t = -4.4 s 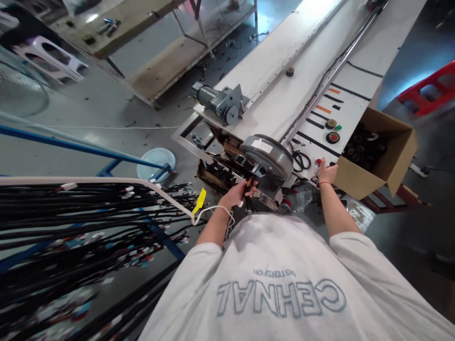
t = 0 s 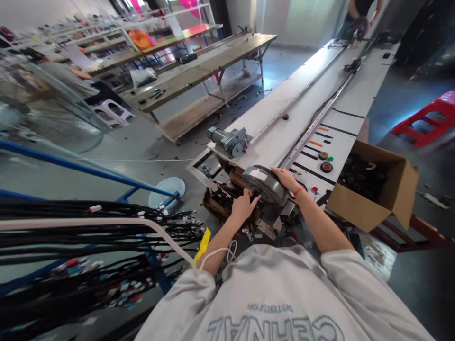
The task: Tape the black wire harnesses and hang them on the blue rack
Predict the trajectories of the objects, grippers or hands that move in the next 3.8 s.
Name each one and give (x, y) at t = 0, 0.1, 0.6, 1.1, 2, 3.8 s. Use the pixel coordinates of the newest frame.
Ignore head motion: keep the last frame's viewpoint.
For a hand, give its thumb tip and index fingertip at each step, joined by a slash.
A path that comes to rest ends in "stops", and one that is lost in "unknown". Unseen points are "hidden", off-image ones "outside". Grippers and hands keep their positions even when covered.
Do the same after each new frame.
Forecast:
black wire harness: (315, 118) (317, 119) (322, 119) (306, 127) (304, 125) (287, 152)
black scissors: (297, 186) (297, 186) (295, 188) (253, 206) (301, 195) (301, 195)
left hand: (257, 198)/(251, 196) (258, 201)/(251, 196) (252, 193)/(247, 195) (243, 189)/(243, 188) unknown

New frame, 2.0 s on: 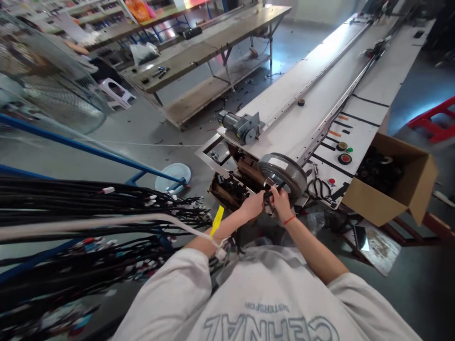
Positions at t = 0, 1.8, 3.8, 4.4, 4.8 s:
black wire harness: (333, 111) (312, 140) (220, 277) hidden hidden

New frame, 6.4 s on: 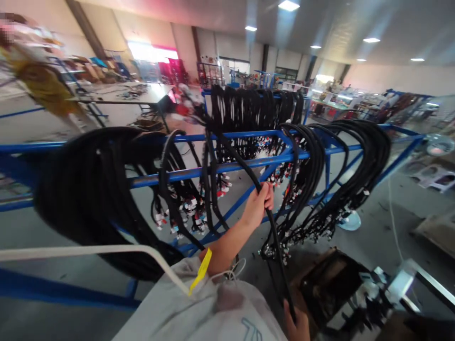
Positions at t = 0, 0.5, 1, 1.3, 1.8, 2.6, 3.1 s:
black wire harness: (262, 192) (387, 309) outside outside outside outside outside
left hand: (272, 187)/(275, 192) (399, 295)/(367, 291) outside outside outside (365, 314)/(345, 297) outside

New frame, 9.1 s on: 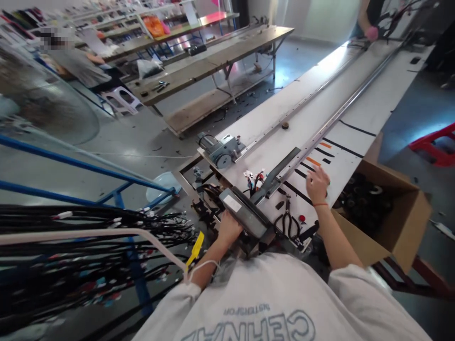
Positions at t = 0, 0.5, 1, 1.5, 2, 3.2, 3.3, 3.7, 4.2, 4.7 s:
black wire harness: (249, 195) (222, 232) (201, 254) (230, 228) (225, 233) (223, 233) (225, 233) (224, 230) (226, 230) (238, 223)
left hand: (241, 219)/(238, 210) (220, 238)/(220, 239) (196, 267)/(192, 274) (232, 224)/(226, 234) (222, 235)/(215, 247) (217, 240)/(219, 249) (221, 238)/(222, 246) (222, 235)/(223, 243) (236, 258)/(223, 234) (249, 250)/(240, 226)
right hand: (308, 175)/(305, 170) (325, 189)/(324, 180) (300, 210)/(297, 203) (302, 214)/(322, 218) (304, 215)/(325, 220) (305, 215)/(325, 220) (306, 215)/(325, 220) (310, 215)/(325, 220) (309, 215)/(325, 219) (304, 214)/(326, 222)

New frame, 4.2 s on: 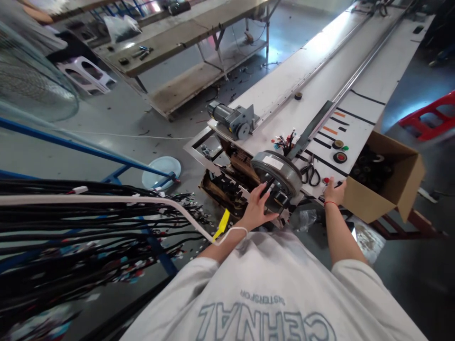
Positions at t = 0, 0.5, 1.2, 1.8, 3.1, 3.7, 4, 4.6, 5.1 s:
black wire harness: (266, 189) (271, 187) (255, 204) (264, 191) (252, 203) (261, 196) (252, 202) (269, 183) (293, 153)
left hand: (277, 214)/(268, 192) (285, 209)/(276, 187) (254, 217)/(251, 224) (263, 194)/(260, 203) (253, 208)/(252, 213) (261, 205)/(259, 208) (251, 215)/(250, 216) (280, 205)/(267, 182) (267, 201)/(257, 187)

